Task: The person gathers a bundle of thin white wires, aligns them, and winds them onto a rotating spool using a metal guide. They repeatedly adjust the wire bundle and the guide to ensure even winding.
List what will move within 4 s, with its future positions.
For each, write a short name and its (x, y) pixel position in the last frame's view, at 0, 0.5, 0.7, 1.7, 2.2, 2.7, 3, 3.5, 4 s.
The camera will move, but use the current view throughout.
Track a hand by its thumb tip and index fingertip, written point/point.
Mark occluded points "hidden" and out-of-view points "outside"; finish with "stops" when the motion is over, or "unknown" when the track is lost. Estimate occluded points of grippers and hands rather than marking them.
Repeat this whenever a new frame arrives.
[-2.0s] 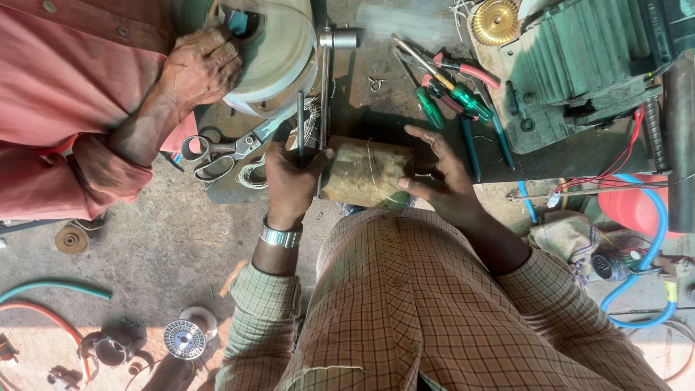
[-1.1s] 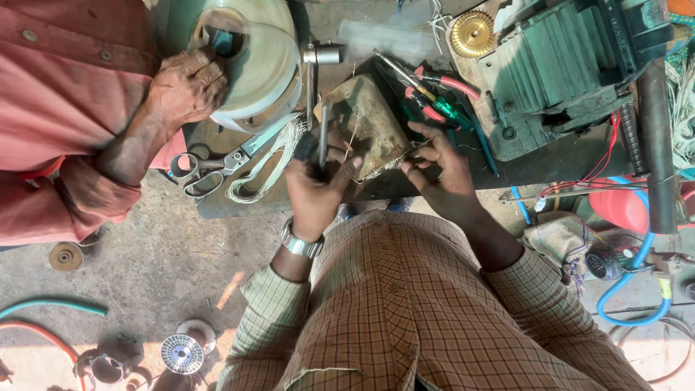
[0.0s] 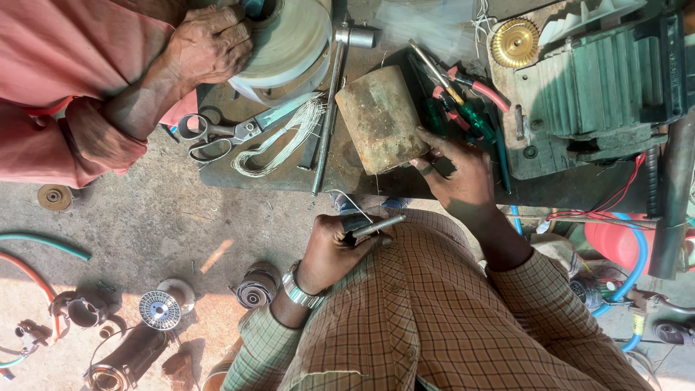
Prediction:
cylindrical metal motor stator: (381, 118) (384, 119) (373, 119) (373, 119) (373, 119) (373, 119) (367, 131) (371, 129) (373, 131)
thin steel punch rod: (376, 227) (269, 193) (273, 242) (382, 155) (324, 142) (295, 129) (308, 127) (301, 116) (304, 129)
left hand: (382, 242)/(381, 225) (284, 206)/(288, 183) (322, 232)/(356, 199) (402, 155)/(411, 155) (355, 148)/(382, 154) (332, 138)/(365, 142) (336, 138)/(365, 146) (339, 128)/(366, 132) (330, 132)/(362, 140)
right hand: (414, 162)/(418, 129) (423, 160)/(421, 132) (433, 157)/(432, 138) (454, 127)/(448, 113) (406, 146)/(404, 130) (372, 78)/(366, 61) (348, 73)/(357, 80) (333, 79)/(365, 93) (348, 78)/(372, 93)

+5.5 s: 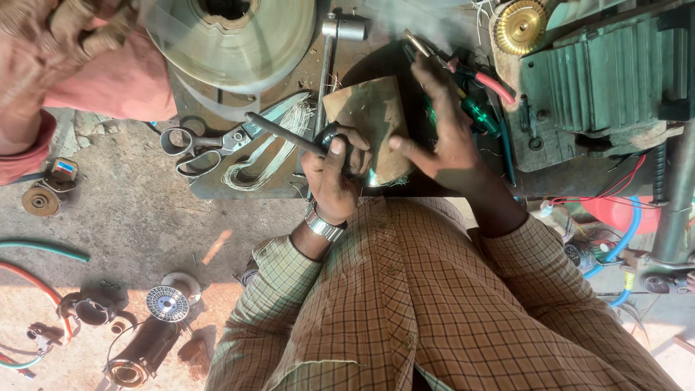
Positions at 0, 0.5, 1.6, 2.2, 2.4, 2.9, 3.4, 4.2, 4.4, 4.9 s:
thin steel punch rod: (288, 136) (294, 143) (367, 168) (388, 162) (398, 166) hidden hidden (306, 124) (319, 131) (428, 161)
thick steel bar with flared ends: hidden hidden hidden outside (465, 131) (421, 170) (414, 191) (513, 115) (508, 122) (523, 153)
left hand: (336, 140)/(362, 146) (339, 146)/(365, 154) (391, 164)/(403, 166) (402, 162)/(406, 169) (408, 167)/(411, 168) (408, 164)/(414, 161) (399, 155)/(406, 157) (347, 133)/(362, 161) (361, 138)/(377, 163) (434, 164)/(442, 162)
right hand: (388, 148)/(414, 70) (397, 124)/(422, 61) unknown

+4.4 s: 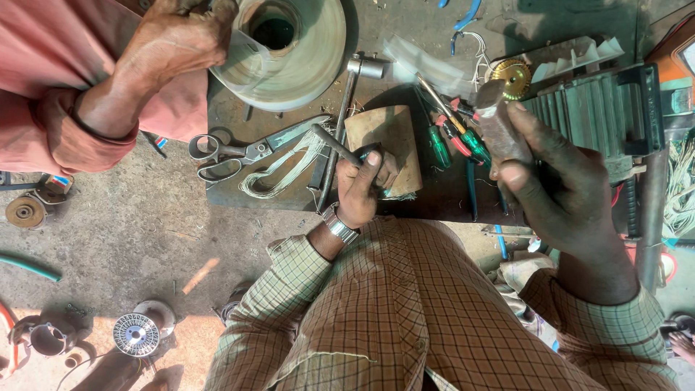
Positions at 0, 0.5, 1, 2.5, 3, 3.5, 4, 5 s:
thin steel punch rod: (338, 147) (431, 184) (440, 176) (425, 160) (404, 149) (383, 138) (362, 127) (419, 158)
thick steel bar with flared ends: (506, 141) (520, 161) outside (502, 153) (471, 185) (472, 188) (561, 150) (523, 163)
left hand: (375, 155)/(386, 180) (436, 187)/(444, 186) (441, 184)/(449, 178) (439, 169)/(434, 184) (436, 171)/(443, 172) (434, 177)/(445, 174) (396, 144)/(395, 174) (437, 167)/(432, 182)
right hand: (501, 172)/(515, 110) (542, 219)/(541, 142) (547, 228)/(544, 180) (525, 221)/(525, 165) (523, 236)/(477, 181) (527, 232)/(465, 178) (570, 223)/(598, 132) (531, 233)/(538, 152)

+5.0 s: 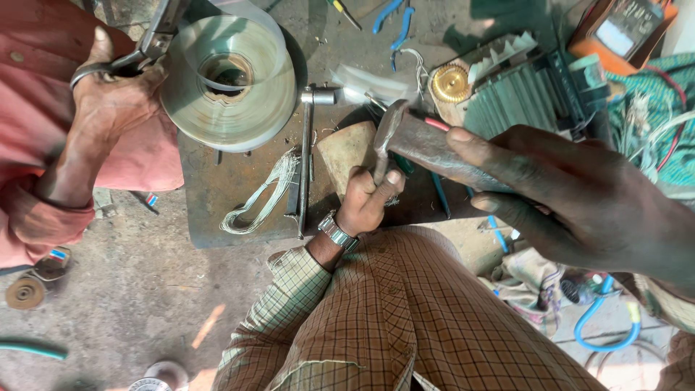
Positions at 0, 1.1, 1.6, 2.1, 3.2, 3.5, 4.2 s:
thin steel punch rod: (380, 168) (337, 153) (385, 167) (403, 177) (394, 171) (396, 173) (338, 159)
thick steel bar with flared ends: (451, 154) (502, 123) (439, 154) (419, 153) (444, 152) (573, 96) (484, 129)
left hand: (397, 174)/(398, 189) (369, 163)/(373, 186) (400, 169)/(402, 186) (409, 181)/(412, 180) (405, 175)/(404, 184) (407, 180)/(413, 167) (372, 165)/(376, 189)
right hand: (477, 216)/(455, 142) (526, 178)/(530, 97) (482, 209)/(454, 145) (485, 195)/(443, 148) (482, 212)/(446, 147) (500, 199)/(490, 124) (490, 194)/(498, 112)

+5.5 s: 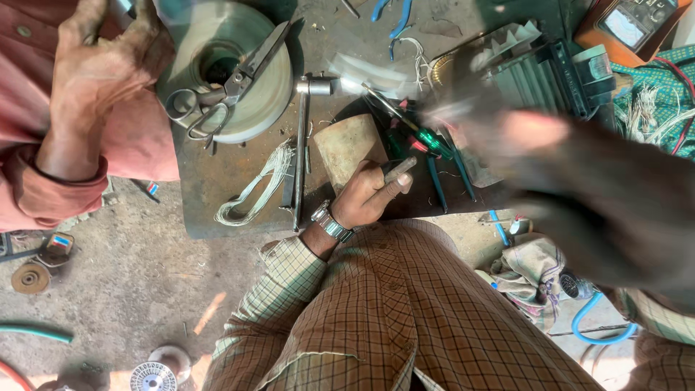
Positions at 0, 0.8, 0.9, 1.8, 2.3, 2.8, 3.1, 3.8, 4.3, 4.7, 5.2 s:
cylindrical metal motor stator: (351, 152) (351, 152) (351, 152) (351, 152) (351, 152) (351, 152) (351, 152) (351, 160) (356, 160) (363, 168) (416, 203)
thin steel punch rod: (399, 171) (389, 176) (388, 177) (325, 157) (376, 154) (434, 20) (422, 21) (421, 36) stops
thick steel bar with flared ends: (489, 125) (416, 176) (453, 128) (340, 20) (363, 37) stops
left hand: (407, 181)/(404, 188) (404, 190)/(406, 186) (396, 182)/(397, 188) (360, 156)/(378, 164) (386, 168)/(387, 159) (343, 163)/(330, 140) (305, 172)/(303, 159) (362, 180)/(325, 144) (364, 169)/(316, 152) (386, 182)/(339, 148) (371, 214)/(415, 158)
right hand: (502, 210)/(507, 126) (475, 220)/(432, 161) (491, 186)/(473, 114) (348, 9)/outside (388, 124)/(384, 116) (434, 51)/(423, 31) (416, 44)/(404, 24) (411, 118)/(402, 103) (395, 191)/(390, 157) (396, 192)/(388, 156) (388, 231)/(375, 204)

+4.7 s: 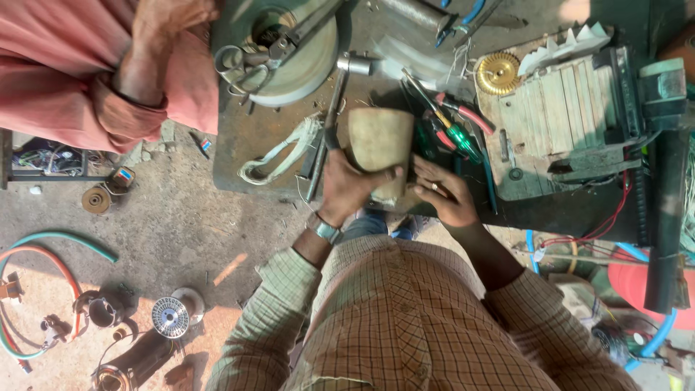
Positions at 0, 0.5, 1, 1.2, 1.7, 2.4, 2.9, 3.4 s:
cylindrical metal motor stator: (380, 150) (414, 188) (378, 149) (382, 150) (384, 147) (370, 149) (363, 125) (371, 139)
long green-handled screwdriver: (443, 118) (443, 118) (443, 118) (443, 118) (443, 118) (458, 133) (441, 208) (413, 223)
left hand: (405, 172)/(368, 131) (376, 196)/(436, 150) (343, 141)/(408, 149) (365, 179)/(412, 158) (398, 174)/(417, 135) (393, 129)/(396, 100) (394, 96)/(401, 61) (410, 117)/(412, 72)
right hand: (417, 187)/(418, 151) (400, 225)/(393, 195) (409, 232)/(416, 202) (401, 216)/(401, 196) (433, 194)/(433, 179) (468, 160)/(470, 152) (424, 229)/(426, 223) (417, 245)/(421, 219)

